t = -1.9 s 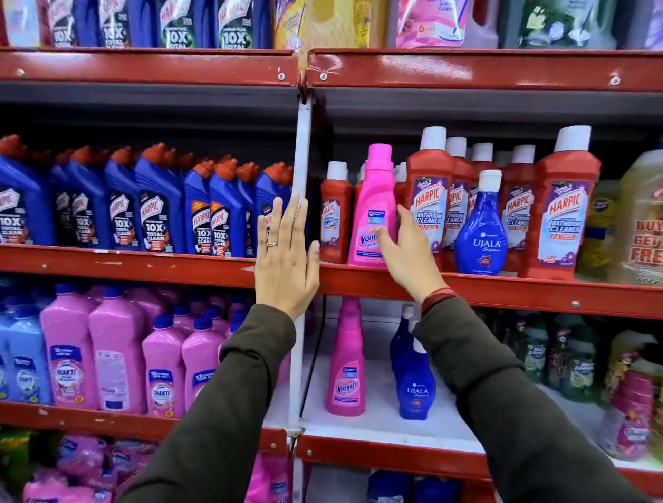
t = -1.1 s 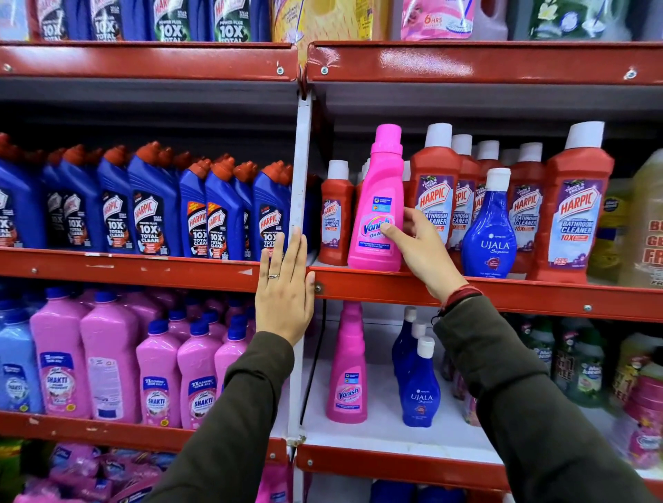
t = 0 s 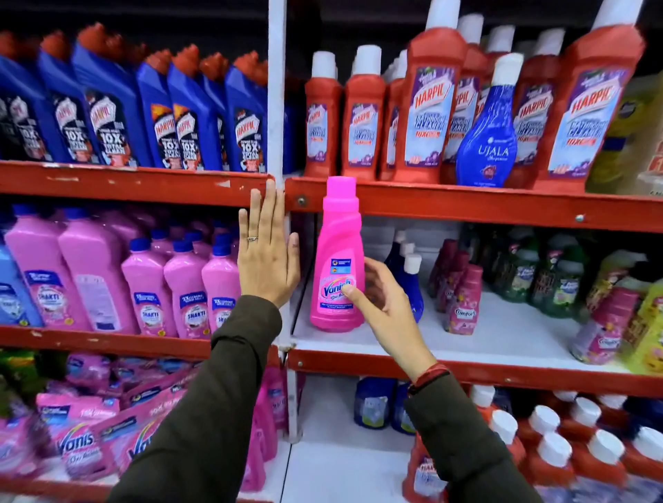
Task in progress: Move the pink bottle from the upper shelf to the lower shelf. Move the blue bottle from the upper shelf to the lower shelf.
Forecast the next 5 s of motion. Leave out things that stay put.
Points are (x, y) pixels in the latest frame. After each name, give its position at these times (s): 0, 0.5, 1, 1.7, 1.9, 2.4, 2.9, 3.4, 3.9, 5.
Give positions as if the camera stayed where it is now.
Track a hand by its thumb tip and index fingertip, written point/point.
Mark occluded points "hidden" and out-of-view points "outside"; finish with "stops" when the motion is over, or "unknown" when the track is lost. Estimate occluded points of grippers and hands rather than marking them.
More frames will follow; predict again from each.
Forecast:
pink Vanish bottle: (338, 259) (338, 293) (334, 296) (349, 303) stops
blue Ujala bottle: (491, 130) (491, 130) (491, 130) (491, 130) (491, 130) (491, 131) (491, 130) (504, 111) (480, 171) (415, 311)
left hand: (288, 229)/(273, 190) (291, 324)/(274, 291) (295, 328)/(278, 295) (322, 289)/(304, 254) (350, 228)/(333, 188) (389, 173)/(371, 129) (387, 181)/(376, 139) (387, 180)/(376, 139) (381, 193)/(370, 151) (347, 333)/(332, 302)
right hand: (346, 286)/(354, 260) (341, 319)/(352, 299) (337, 323)/(348, 303) (399, 281)/(413, 252) (440, 237)/(461, 205) (503, 149)/(515, 123) (502, 146)/(503, 129) (517, 124)/(517, 106) (487, 188)/(487, 163) (421, 321)/(424, 302)

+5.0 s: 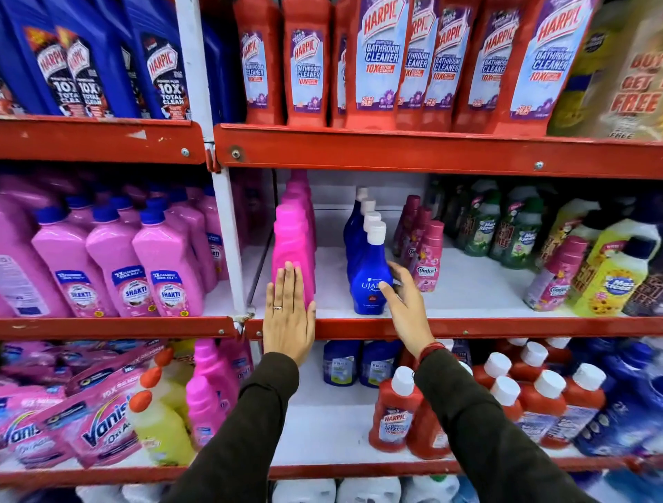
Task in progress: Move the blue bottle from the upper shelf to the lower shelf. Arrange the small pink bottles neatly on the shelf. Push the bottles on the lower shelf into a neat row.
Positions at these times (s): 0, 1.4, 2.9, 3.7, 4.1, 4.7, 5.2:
small pink Comfort bottle: (554, 275) (554, 275) (448, 272) (440, 276) stops
left hand: (306, 299)/(288, 268) (388, 289)/(378, 255) (387, 291)/(373, 258) (418, 297)/(404, 260) (428, 274)/(423, 272) (428, 277)/(421, 274) (400, 285)/(396, 265)
right hand: (381, 282)/(384, 262) (515, 273)/(539, 248) (436, 272)/(460, 260) (469, 264)/(457, 265) (475, 267)/(436, 272) (464, 271)/(435, 272) (466, 285)/(452, 276)

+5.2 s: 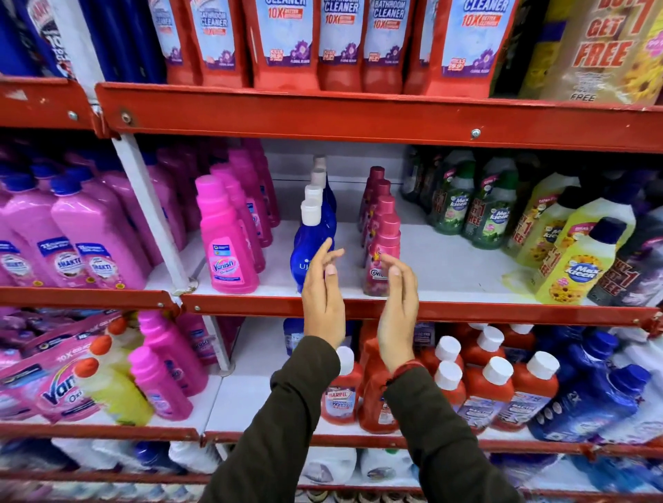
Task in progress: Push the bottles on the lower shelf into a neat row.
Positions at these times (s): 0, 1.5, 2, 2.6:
left hand: (326, 265)/(329, 244) (279, 260)/(272, 241) (196, 252)/(199, 244) (199, 245)/(219, 245)
right hand: (395, 268)/(383, 257) (323, 261)/(336, 245) (236, 260)/(247, 251) (229, 260)/(240, 252)

